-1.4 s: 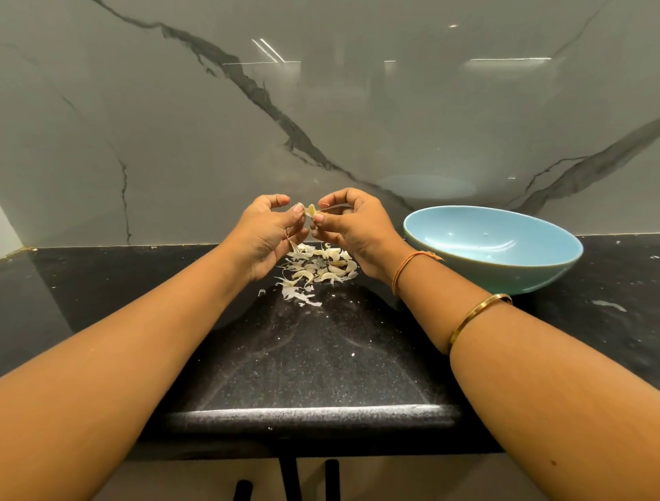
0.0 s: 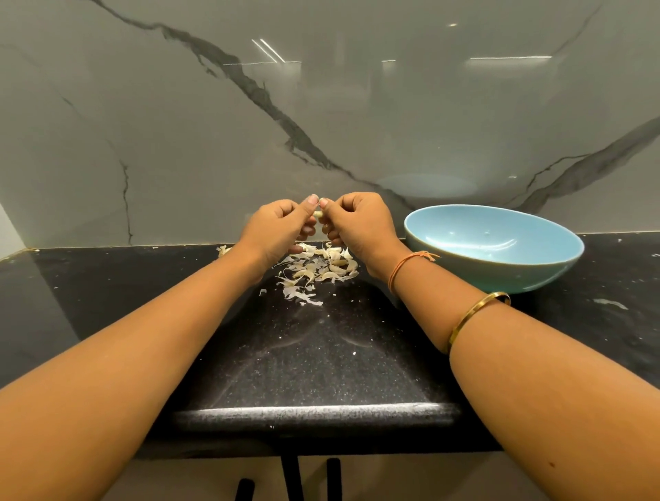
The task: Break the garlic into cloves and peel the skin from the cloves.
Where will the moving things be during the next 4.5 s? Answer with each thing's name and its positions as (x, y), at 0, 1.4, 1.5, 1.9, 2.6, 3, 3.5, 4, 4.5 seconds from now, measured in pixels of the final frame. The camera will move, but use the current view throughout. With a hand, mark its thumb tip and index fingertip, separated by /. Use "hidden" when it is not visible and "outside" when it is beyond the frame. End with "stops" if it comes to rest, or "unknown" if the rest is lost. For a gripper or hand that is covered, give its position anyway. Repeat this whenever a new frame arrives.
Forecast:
small pale garlic clove: (318, 214) (303, 209) (304, 211) (309, 209) (311, 212) (309, 209) (305, 209) (305, 214) hidden
left hand: (313, 195)/(317, 221) (293, 187)/(301, 216) (295, 187)/(304, 216) (302, 194)/(310, 215) (306, 201)/(307, 204) (307, 196)/(310, 214) (300, 196)/(303, 216) (299, 197)/(305, 222) (311, 206)/(308, 223)
right hand: (322, 199)/(324, 225) (310, 208)/(306, 207) (305, 198)/(304, 208) (324, 194)/(326, 214) (322, 224)/(314, 206) (315, 207)/(310, 215) (327, 206)/(321, 209) (310, 213)/(307, 217) (373, 177)/(358, 171)

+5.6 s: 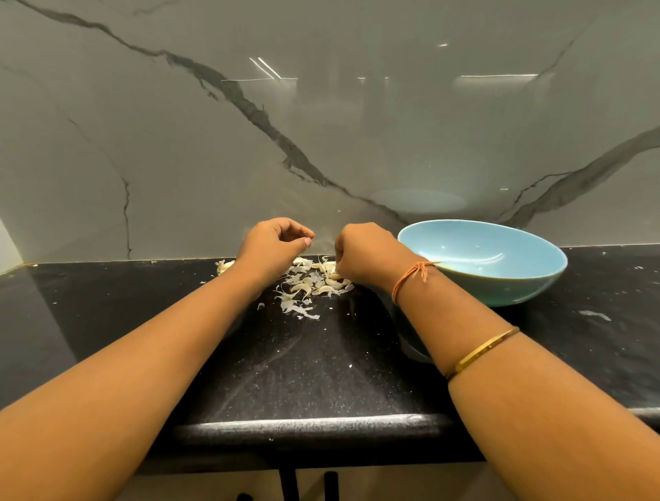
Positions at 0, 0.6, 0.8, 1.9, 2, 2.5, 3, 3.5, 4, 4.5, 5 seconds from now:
plump whitish garlic clove: hidden hidden (327, 230) (314, 230) (313, 231) (310, 233) (310, 234) (310, 235) (311, 226) (304, 228) (307, 234)
left hand: (310, 238)/(316, 236) (321, 246)/(329, 222) (327, 252)/(332, 225) (312, 238)/(315, 228) (312, 240)/(315, 230) (315, 242)/(312, 235) (313, 249)/(313, 245) (316, 244)/(310, 239) (322, 240)/(317, 230) (317, 237)/(307, 232) (315, 244)/(310, 238)
right hand: (342, 258)/(338, 258) (328, 232)/(327, 222) (325, 229)/(328, 221) (318, 233)/(317, 236) (316, 233)/(316, 237) (312, 236)/(312, 238) (313, 241)/(315, 251) (317, 228)/(314, 240) (324, 221)/(325, 233) (311, 228)/(304, 233) (310, 235)/(314, 243)

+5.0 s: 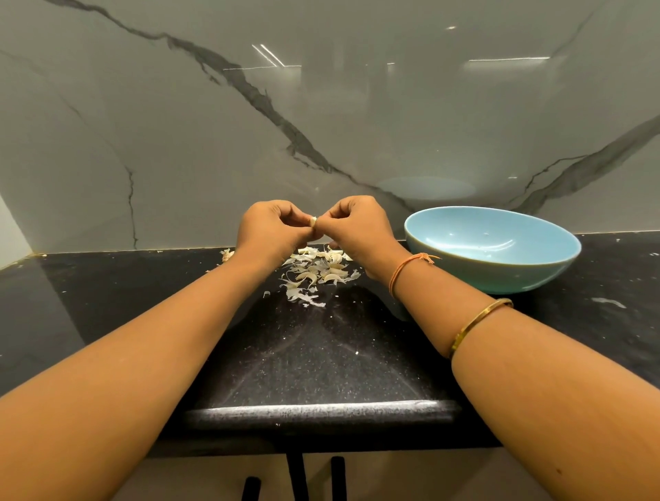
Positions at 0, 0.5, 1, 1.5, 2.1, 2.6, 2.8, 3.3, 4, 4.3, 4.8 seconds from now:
right hand: (315, 222)/(319, 230) (323, 223)/(326, 242) (318, 207)/(315, 211) (317, 213)/(322, 218) (327, 201)/(340, 226) (317, 212)/(312, 215) (314, 216)/(311, 218) (313, 220)/(314, 222) (318, 217)/(312, 220) (317, 220)/(317, 224) (329, 212)/(328, 219)

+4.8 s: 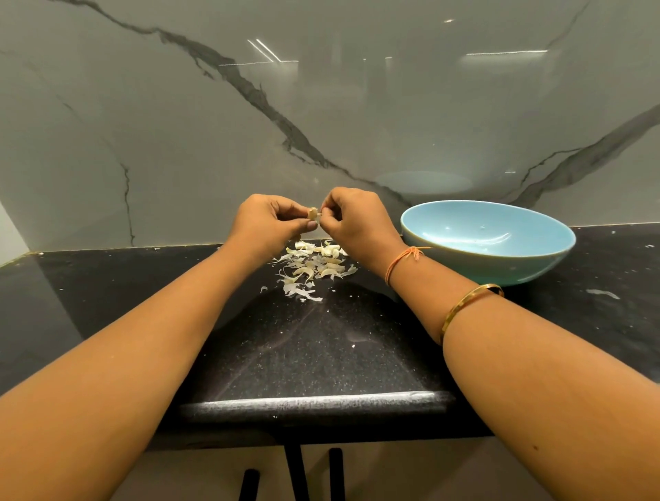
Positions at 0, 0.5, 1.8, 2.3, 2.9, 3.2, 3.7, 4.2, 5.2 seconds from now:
left hand: (315, 225)/(317, 215) (312, 223)/(315, 209) (306, 209)/(309, 205) (303, 207)/(310, 202) (309, 208)/(316, 205) (302, 206)/(306, 201) (301, 206)/(302, 203) (305, 209)/(306, 206) (300, 210)/(303, 201)
right hand: (325, 207)/(325, 214) (317, 209)/(312, 198) (315, 208)/(314, 215) (318, 210)/(308, 214) (320, 203)/(319, 212) (324, 207)/(321, 209) (315, 207)/(313, 214) (316, 209)/(318, 216) (322, 220)/(324, 218)

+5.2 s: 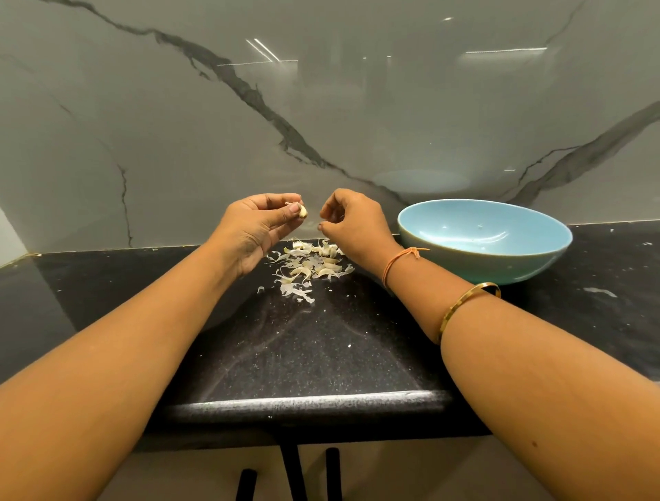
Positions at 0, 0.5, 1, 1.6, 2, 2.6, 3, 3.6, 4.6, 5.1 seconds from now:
plump whitish garlic clove: (302, 212) (310, 210) (309, 203) (313, 206) (312, 204) (312, 206) (315, 207) (302, 199) (288, 190) (304, 203)
left hand: (297, 210)/(300, 201) (304, 209)/(306, 202) (307, 208)/(309, 212) (310, 211)/(310, 209) (308, 209)/(312, 210) (309, 212)/(310, 208) (314, 216)/(313, 211) (299, 203)/(303, 203) (290, 194)/(294, 194) (300, 206)/(305, 204)
right hand: (319, 220)/(321, 218) (303, 214)/(311, 215) (318, 210)/(308, 192) (315, 209)/(315, 212) (311, 207)/(314, 212) (315, 211)/(316, 213) (314, 213)/(320, 215) (322, 210)/(318, 208) (317, 217)/(321, 231) (313, 199)/(315, 214)

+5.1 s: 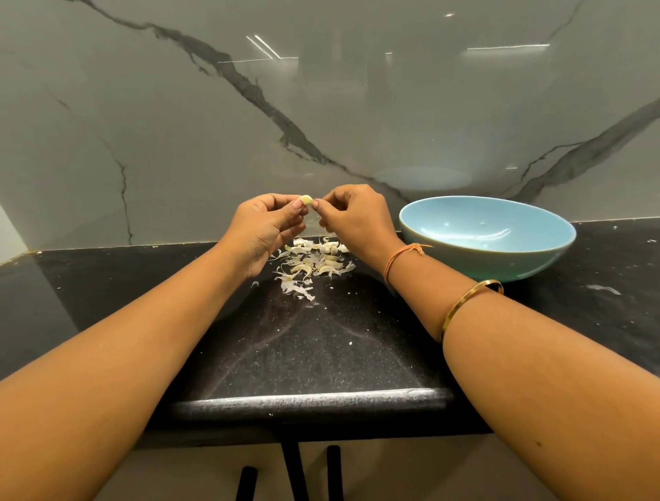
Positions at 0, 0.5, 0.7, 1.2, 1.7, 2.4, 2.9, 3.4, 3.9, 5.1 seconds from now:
left hand: (300, 203)/(306, 200) (313, 205)/(320, 208) (312, 206)/(319, 209) (305, 197)/(318, 203) (304, 197)/(318, 202) (301, 194)/(309, 197) (303, 195)/(309, 203) (298, 190)/(301, 203) (292, 187)/(299, 216) (285, 185)/(302, 194)
right hand: (313, 196)/(316, 211) (321, 185)/(329, 212) (323, 185)/(328, 212) (326, 196)/(326, 193) (321, 195)/(320, 197) (312, 189)/(313, 197) (315, 193)/(312, 199) (314, 191)/(311, 214) (300, 195)/(307, 219) (313, 197)/(310, 195)

